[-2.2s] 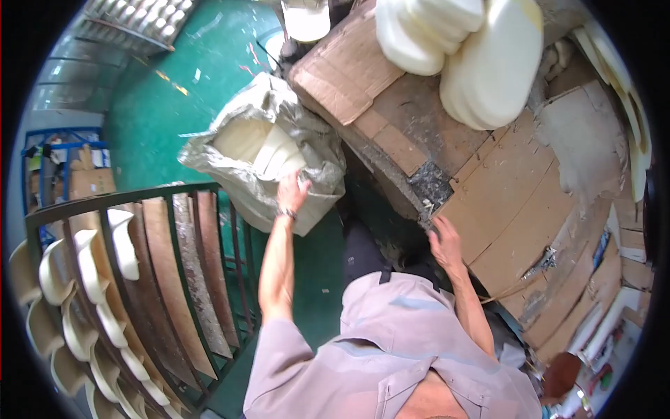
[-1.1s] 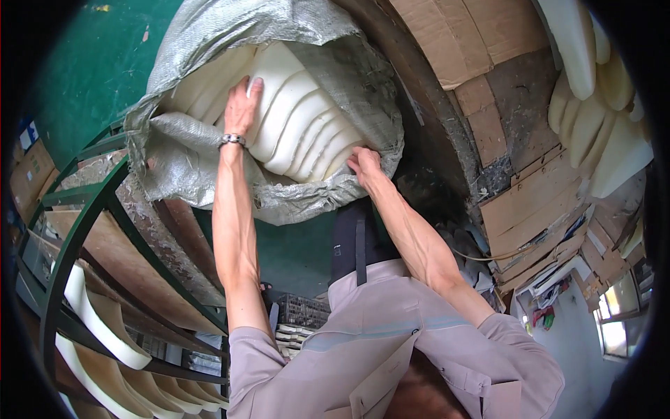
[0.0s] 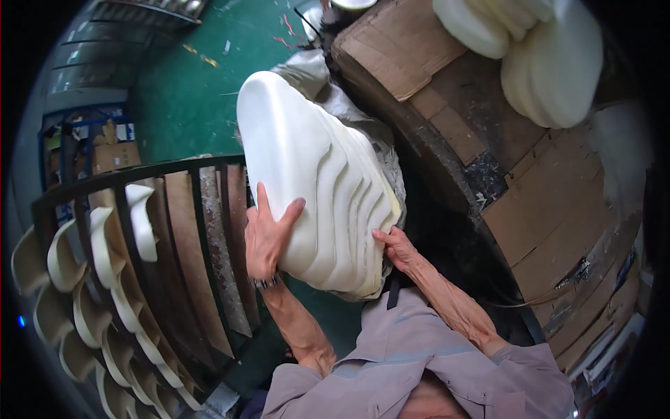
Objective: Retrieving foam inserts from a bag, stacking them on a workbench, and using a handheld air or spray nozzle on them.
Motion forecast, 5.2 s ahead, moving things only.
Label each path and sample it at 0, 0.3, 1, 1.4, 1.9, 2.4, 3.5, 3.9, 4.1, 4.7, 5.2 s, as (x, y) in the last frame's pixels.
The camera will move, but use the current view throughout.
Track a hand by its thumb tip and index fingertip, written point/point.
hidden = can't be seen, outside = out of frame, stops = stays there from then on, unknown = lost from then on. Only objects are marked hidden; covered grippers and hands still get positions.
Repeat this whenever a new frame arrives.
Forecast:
stack of foam inserts: (314, 194) (361, 247) (594, 246) (608, 265) (590, 247) (611, 264) (580, 261) (576, 263) (582, 262) (598, 239) (590, 239)
metal spray gun with hose: (578, 272) (578, 272) (578, 272) (578, 272) (578, 272) (581, 269) (565, 325) (570, 328) (577, 327) (580, 282) (597, 278)
white foam insert: hidden hidden hidden hidden (574, 237) (602, 262) (565, 280) (563, 286) (570, 282) (587, 242) (588, 236)
left hand: (304, 204)/(259, 187) (327, 335)/(246, 282) (614, 187)/(615, 140) unknown
right hand: (375, 231)/(368, 224) (430, 252)/(425, 225) (564, 279)/(555, 249) (578, 286)/(577, 261) (566, 253)/(561, 240) (566, 266)/(574, 269) (555, 314)/(551, 325) (560, 318)/(556, 321) (567, 316)/(564, 317) (563, 273)/(558, 283) (590, 265)/(579, 270)

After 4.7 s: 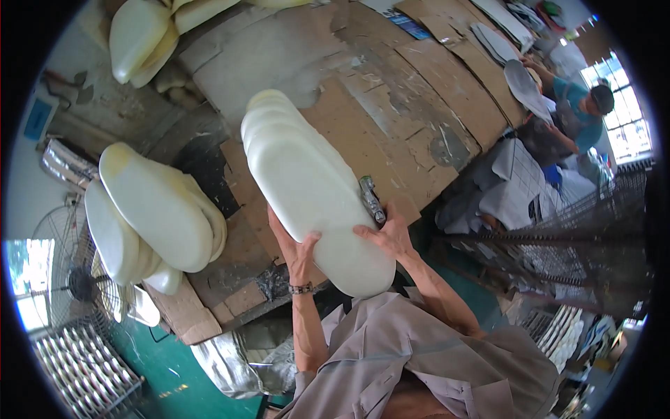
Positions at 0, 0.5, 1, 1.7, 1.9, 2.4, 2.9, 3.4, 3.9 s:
stack of foam inserts: (314, 189) (325, 178) (341, 178) (351, 170) stops
metal spray gun with hose: (372, 201) (369, 167) (411, 183) (519, 286) (522, 309) (529, 319) (529, 325) (534, 321) (534, 334)
white foam insert: (319, 204) (326, 180) (345, 180) (356, 175) stops
left hand: (317, 227)/(279, 199) (311, 179)/(273, 163) (354, 263)/(345, 248) (358, 253)/(351, 237) (359, 262)/(352, 244) (362, 272)/(358, 257) (360, 278)/(362, 264) (363, 279)/(358, 263) (367, 281)/(360, 264)
right hand: (359, 228)/(381, 212) (353, 185)/(371, 177) (396, 199)/(404, 193) (507, 298)/(520, 258) (506, 314)/(519, 283) (514, 323)/(526, 295) (518, 330)/(526, 304) (522, 329)/(529, 307) (528, 338)/(530, 315)

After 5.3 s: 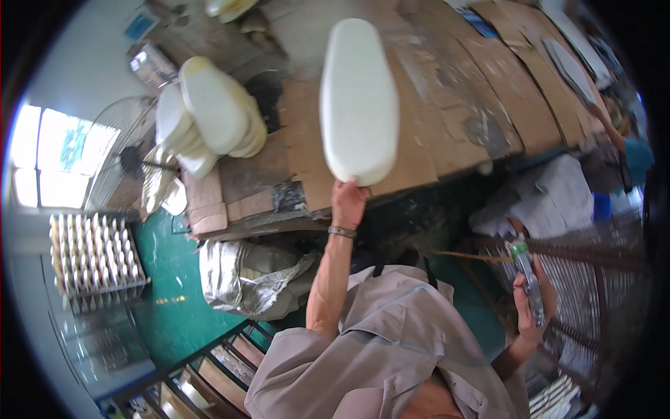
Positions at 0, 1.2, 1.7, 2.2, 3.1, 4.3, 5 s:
metal spray gun with hose: (528, 278) (400, 141) (399, 136) (405, 140) (474, 228) (507, 289) (531, 267)
white foam insert: (359, 102) (335, 78) (187, 106) (166, 108) stops
left hand: (356, 177)/(351, 162) (322, 152)/(322, 136) (202, 162)/(194, 152) (195, 136)/(188, 144) (345, 184)/(345, 182) (339, 179)/(337, 172) (345, 153)/(344, 145)
right hand: (521, 286)/(536, 256) (380, 143)/(398, 128) (384, 142)/(404, 124) (390, 145)/(409, 132) (462, 244)/(482, 204) (501, 309)/(512, 271) (522, 282)/(539, 244)

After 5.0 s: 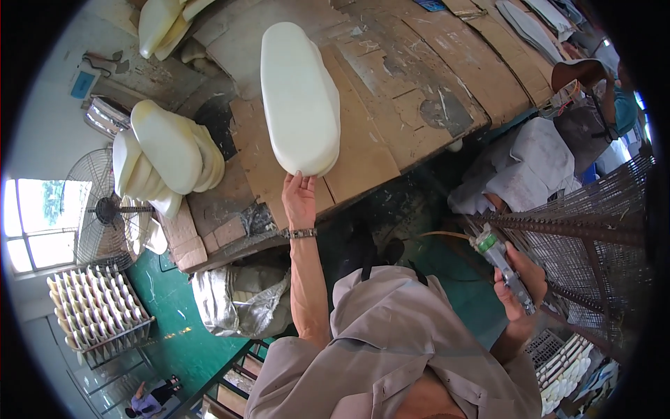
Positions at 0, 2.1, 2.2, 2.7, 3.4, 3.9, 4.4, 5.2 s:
metal spray gun with hose: (502, 268) (469, 238) (465, 259) (474, 268) (489, 248) (483, 228) (474, 237) (455, 227)
white foam insert: (299, 98) (391, 70) (391, 70) (391, 70) (391, 70) (391, 70) (391, 70) hidden
white foam insert: hidden (298, 101) (298, 101) (298, 101) (301, 102) (313, 79) (390, 62) (391, 66)
left hand: (296, 172)/(295, 163) (334, 263)/(335, 260) (331, 252)/(332, 250) (306, 211)/(304, 204) (296, 175)/(293, 171) (307, 144)/(291, 129) (390, 107)/(381, 99) (327, 248)/(328, 247)
right hand: (494, 285)/(509, 241) (465, 261)/(469, 218) (466, 273)/(470, 230) (470, 295)/(471, 255) (486, 262)/(495, 222) (479, 243)/(490, 204) (469, 251)/(481, 213) (455, 243)/(457, 197)

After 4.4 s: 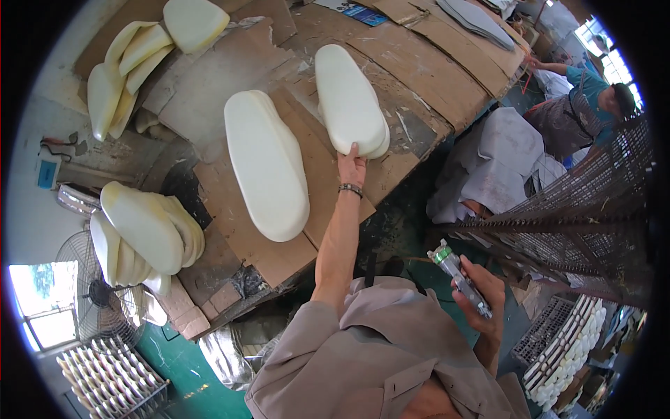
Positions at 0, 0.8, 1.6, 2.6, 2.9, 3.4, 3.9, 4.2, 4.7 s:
metal spray gun with hose: (460, 279) (440, 281) (452, 297) (462, 259) (461, 266) (441, 267) (414, 257) (398, 248) (363, 224)
white foam insert: (266, 166) (266, 166) (266, 166) (269, 163) (289, 119) (349, 96) stops
left hand: (356, 144)/(345, 136) (323, 289)/(323, 287) (317, 277)/(315, 273) (283, 228)/(272, 218) (306, 193)/(290, 178) (357, 155)/(347, 148) (268, 198)/(260, 192) (268, 190)/(257, 186) (253, 145)/(242, 146)
right hand: (457, 291)/(464, 256) (443, 294)/(438, 254) (455, 307)/(447, 277) (460, 275)/(465, 233) (457, 279)/(464, 242) (439, 281)/(443, 241) (415, 274)/(414, 233) (397, 265)/(396, 225) (368, 241)/(360, 201)

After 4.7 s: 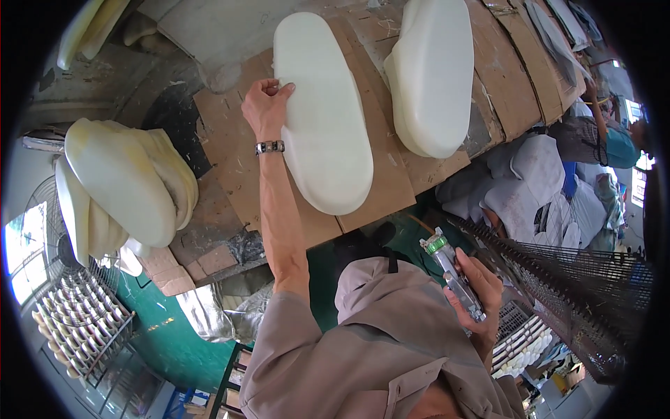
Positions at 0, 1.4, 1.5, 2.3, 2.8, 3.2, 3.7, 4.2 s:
metal spray gun with hose: (452, 273) (476, 275) (488, 276) (491, 323) (489, 341) (507, 326) (493, 311) (495, 320)
white foam insert: (323, 112) (323, 112) (323, 112) (323, 112) (323, 112) (335, 125) (350, 119) (562, 122)
left hand: (291, 86)/(272, 83) (286, 202)/(293, 210) (299, 204)/(312, 211) (324, 250)/(329, 257) (311, 206)/(317, 195) (322, 194)/(308, 179) (337, 197)/(309, 164) (491, 165)/(484, 133)
right hand: (449, 290)/(459, 248) (471, 286)/(487, 246) (479, 288)/(499, 252) (486, 332)/(499, 307) (486, 348)/(494, 326) (499, 333)/(515, 309) (482, 319)/(505, 294) (481, 328)/(508, 306)

